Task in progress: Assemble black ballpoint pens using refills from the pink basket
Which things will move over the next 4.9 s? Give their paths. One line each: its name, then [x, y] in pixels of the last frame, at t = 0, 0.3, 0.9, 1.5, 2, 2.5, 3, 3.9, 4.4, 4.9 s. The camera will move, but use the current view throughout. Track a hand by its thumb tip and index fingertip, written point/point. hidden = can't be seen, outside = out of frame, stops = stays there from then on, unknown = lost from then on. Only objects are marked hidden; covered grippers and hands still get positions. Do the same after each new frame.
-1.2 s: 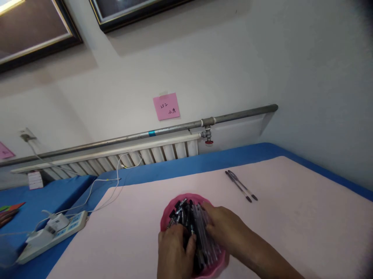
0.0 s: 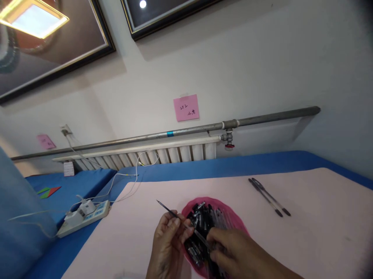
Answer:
thin black pen refill: [170, 212] [173, 212] [175, 212] [185, 215] [202, 198] [204, 219] [161, 207] [163, 207] [171, 210] [212, 237]
clear plastic pen barrel: hidden [202, 242] [203, 243] [203, 240] [209, 221] [206, 229] [166, 212] [169, 212] [175, 218] [211, 248]
left hand: [183, 218]/[177, 215] [183, 218]/[178, 215] [184, 218]/[180, 216] [195, 226]/[195, 224] [200, 227]/[216, 232] [211, 245]/[214, 244] [170, 216]/[168, 212] [171, 215]/[169, 208] [177, 219]/[176, 211] [210, 266]/[216, 252]

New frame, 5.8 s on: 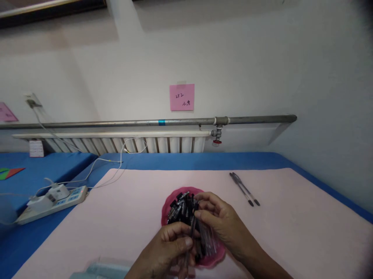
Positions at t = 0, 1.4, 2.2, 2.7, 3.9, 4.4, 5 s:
clear plastic pen barrel: [191, 236] [165, 210] [178, 232] [187, 249] [193, 240] [194, 236] [194, 232]
black rubber pen grip: [195, 211] [161, 189] [181, 213] [197, 224] [200, 222] [198, 219] [198, 216]
left hand: [191, 237]/[196, 235] [167, 211]/[169, 206] [180, 225]/[186, 226] [188, 244]/[196, 245] [191, 241]/[197, 240] [192, 237]/[198, 234] [192, 235]/[198, 233]
right hand: [197, 211]/[194, 199] [197, 244]/[194, 250] [200, 208]/[196, 207] [208, 210]/[203, 210] [204, 209]/[199, 202] [199, 206]/[201, 208] [200, 203]/[195, 202]

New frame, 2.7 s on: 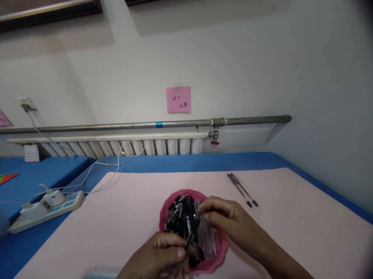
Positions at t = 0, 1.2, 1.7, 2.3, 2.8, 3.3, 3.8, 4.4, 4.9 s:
clear plastic pen barrel: [185, 254] [191, 245] [191, 240] [191, 237] [191, 234] [190, 234] [171, 219] [150, 207] [151, 207]
black rubber pen grip: [195, 228] [197, 226] [195, 223] [195, 219] [195, 217] [194, 218] [173, 198] [139, 188] [141, 189]
small silver pen tip cone: [200, 215] [201, 215] [197, 210] [198, 207] [197, 207] [197, 207] [173, 188] [135, 181] [138, 182]
left hand: [186, 249]/[194, 250] [189, 246]/[195, 245] [190, 242]/[196, 239] [190, 240]/[196, 237] [189, 238]/[194, 237] [188, 235]/[193, 235] [174, 217]/[177, 216] [149, 206]/[150, 200] [150, 207]/[152, 200]
right hand: [206, 214]/[200, 213] [202, 213]/[196, 206] [196, 210]/[198, 211] [197, 206]/[192, 206] [198, 205]/[192, 202] [196, 205]/[192, 204] [203, 197]/[198, 197] [198, 239]/[193, 252] [196, 231]/[183, 233]

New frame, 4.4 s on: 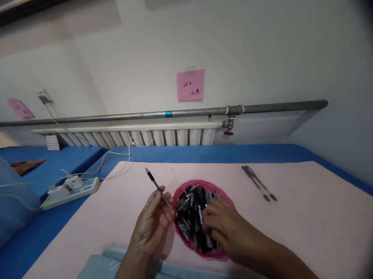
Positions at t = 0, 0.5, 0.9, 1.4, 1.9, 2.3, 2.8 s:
clear plastic pen barrel: [162, 195] [163, 195] [164, 196] [165, 197] [165, 196] [167, 198] [169, 198]
black rubber pen grip: [151, 177] [153, 177] [156, 177] [157, 177] [158, 177] [160, 178] [162, 179]
small silver pen tip cone: [147, 170] [150, 171] [153, 171] [155, 171] [156, 171] [158, 171] [161, 172]
left hand: [161, 194]/[163, 188] [162, 195]/[164, 189] [164, 195]/[167, 190] [165, 195]/[168, 190] [165, 195]/[168, 191] [167, 196]/[170, 191] [169, 196]/[171, 192]
right hand: [212, 229]/[207, 240] [209, 221]/[196, 222] [209, 232]/[202, 242] [208, 234]/[198, 240] [213, 233]/[212, 244] [200, 238]/[198, 239] [195, 232]/[198, 234]

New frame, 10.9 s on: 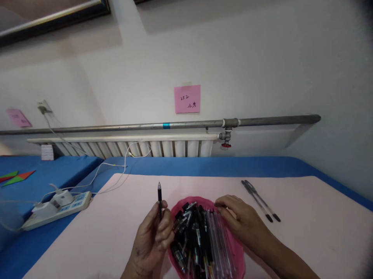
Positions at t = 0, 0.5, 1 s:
clear plastic pen barrel: [161, 211] [158, 206] [171, 216]
black rubber pen grip: [160, 195] [157, 191] [174, 199]
small silver pen tip cone: [159, 185] [157, 182] [176, 189]
left hand: [160, 206]/[167, 206] [157, 201]/[163, 202] [171, 208]/[178, 212]
right hand: [221, 205]/[215, 211] [204, 226]/[193, 217] [201, 221]/[196, 209]

